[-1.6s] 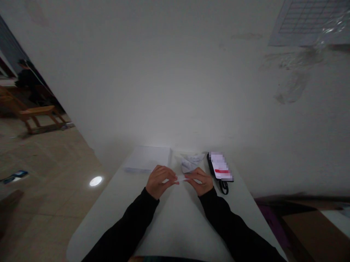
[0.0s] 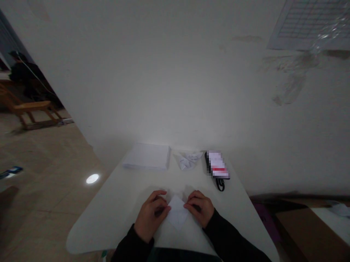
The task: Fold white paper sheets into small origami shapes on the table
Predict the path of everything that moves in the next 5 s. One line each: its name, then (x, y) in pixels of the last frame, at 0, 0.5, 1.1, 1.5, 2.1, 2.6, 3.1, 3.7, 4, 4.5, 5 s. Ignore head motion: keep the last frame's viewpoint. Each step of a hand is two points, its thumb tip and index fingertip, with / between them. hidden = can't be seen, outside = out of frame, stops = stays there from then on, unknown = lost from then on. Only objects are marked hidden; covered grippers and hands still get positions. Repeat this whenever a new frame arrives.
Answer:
small folded white paper: (177, 211) (178, 211) (179, 212) (179, 214) (180, 225) (181, 217) (179, 213) (179, 214) (180, 214) (173, 215) (174, 216)
left hand: (169, 207)/(169, 211) (171, 203)/(168, 205) (176, 208)/(180, 202) (176, 211)/(181, 203) (177, 234)/(182, 212) (174, 231)/(177, 211) (167, 217)/(170, 210) (166, 214)/(171, 210) (166, 214)/(175, 210) (161, 215)/(166, 202) (160, 236)/(171, 221)
right hand: (186, 205)/(186, 209) (184, 202)/(188, 206) (181, 201)/(187, 205) (182, 202)/(186, 206) (182, 213)/(177, 207) (193, 221)/(189, 210) (193, 220)/(189, 210) (192, 219)/(188, 210) (192, 220)/(188, 211) (183, 224)/(177, 210) (182, 223)/(177, 210)

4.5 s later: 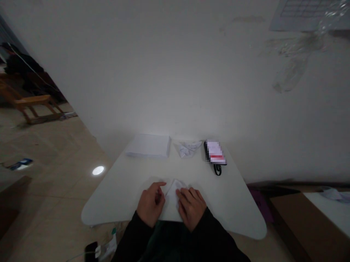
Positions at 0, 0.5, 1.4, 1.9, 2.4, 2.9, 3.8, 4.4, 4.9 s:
small folded white paper: (173, 195) (173, 195) (173, 196) (175, 193) (176, 195) (178, 177) (185, 156) (182, 161) (180, 160)
left hand: (162, 195)/(167, 185) (162, 211)/(171, 199) (162, 210)/(168, 197) (167, 209)/(175, 198) (169, 196)/(171, 183) (172, 178)/(172, 177) (178, 155)/(176, 153) (182, 160)/(180, 160) (180, 157)/(176, 160)
right hand: (181, 202)/(176, 191) (181, 201)/(176, 191) (180, 202)/(176, 191) (181, 203)/(176, 191) (181, 194)/(181, 185) (177, 175)/(179, 175) (187, 154)/(190, 157) (183, 158)/(186, 160) (184, 157)/(186, 156)

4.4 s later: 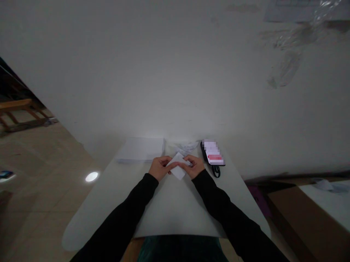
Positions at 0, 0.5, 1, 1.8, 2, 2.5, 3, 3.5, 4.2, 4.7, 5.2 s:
small folded white paper: (178, 166) (176, 165) (174, 167) (178, 159) (179, 157) (175, 160) (178, 162) (178, 156) (178, 157) (181, 155) (181, 154)
left hand: (178, 165)/(176, 166) (176, 163)/(172, 165) (176, 164)/(175, 164) (170, 156)/(166, 153) (176, 160)/(175, 157) (174, 160)/(169, 149) (175, 163)/(175, 162) (176, 160)/(175, 164) (177, 160)/(173, 158) (176, 159)/(177, 154) (173, 157)/(174, 157)
right hand: (178, 163)/(183, 165) (180, 161)/(182, 160) (180, 162)/(178, 161) (186, 156)/(188, 157) (183, 161)/(184, 164) (185, 161)/(178, 154) (181, 165)/(180, 159) (183, 159)/(183, 161) (182, 159)/(184, 160) (185, 157)/(187, 159) (185, 157)/(187, 160)

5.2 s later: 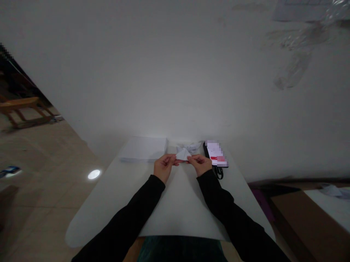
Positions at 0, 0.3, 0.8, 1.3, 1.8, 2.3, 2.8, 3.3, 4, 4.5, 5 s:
small folded white paper: (184, 154) (183, 154) (183, 154) (179, 158) (176, 156) (181, 160) (182, 163) (183, 165) (180, 162) stops
left hand: (176, 156)/(177, 157) (176, 158)/(173, 156) (173, 155)/(168, 149) (181, 161)/(175, 155) (178, 159)/(171, 154) (182, 163)/(179, 156) (179, 160)/(180, 161) (177, 161)/(181, 161) (182, 162)/(181, 166) (180, 160)/(183, 154) (181, 163)/(182, 155)
right hand: (188, 157)/(190, 160) (189, 156)/(192, 159) (189, 156)/(192, 159) (184, 160)/(189, 159) (185, 160)/(185, 162) (184, 160)/(185, 166) (183, 161)/(183, 165) (183, 162)/(185, 160) (184, 161)/(188, 162) (186, 160)/(185, 160) (182, 162)/(185, 162)

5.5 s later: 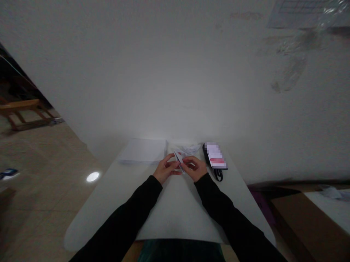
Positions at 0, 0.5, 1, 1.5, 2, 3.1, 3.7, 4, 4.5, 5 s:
small folded white paper: (179, 161) (182, 165) (182, 166) (176, 165) (180, 161) (180, 167) (180, 167) (179, 166) (175, 166) (177, 169)
left hand: (179, 163)/(180, 155) (179, 165)/(183, 156) (180, 165)/(180, 157) (177, 167)/(177, 155) (181, 168)/(179, 160) (183, 169)/(183, 166) (180, 167)/(182, 167) (179, 165)/(179, 165) (174, 165)/(175, 163) (179, 169)/(178, 170)
right hand: (181, 166)/(183, 161) (187, 164)/(184, 158) (186, 165)/(184, 162) (180, 169)/(181, 169) (184, 164)/(187, 161) (183, 165)/(184, 166) (183, 170)/(185, 169) (184, 169)/(186, 169) (184, 166)/(183, 168) (183, 168)/(182, 171)

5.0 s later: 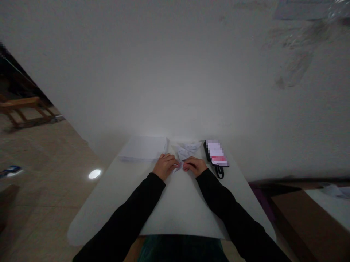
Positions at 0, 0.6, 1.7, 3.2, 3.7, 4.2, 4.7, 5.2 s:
left hand: (180, 167)/(179, 167) (180, 168)/(181, 167) (178, 165)/(180, 161) (175, 160)/(187, 158) (175, 161)/(188, 158) (173, 155)/(189, 156) (186, 159)/(190, 157) (187, 162)/(185, 157)

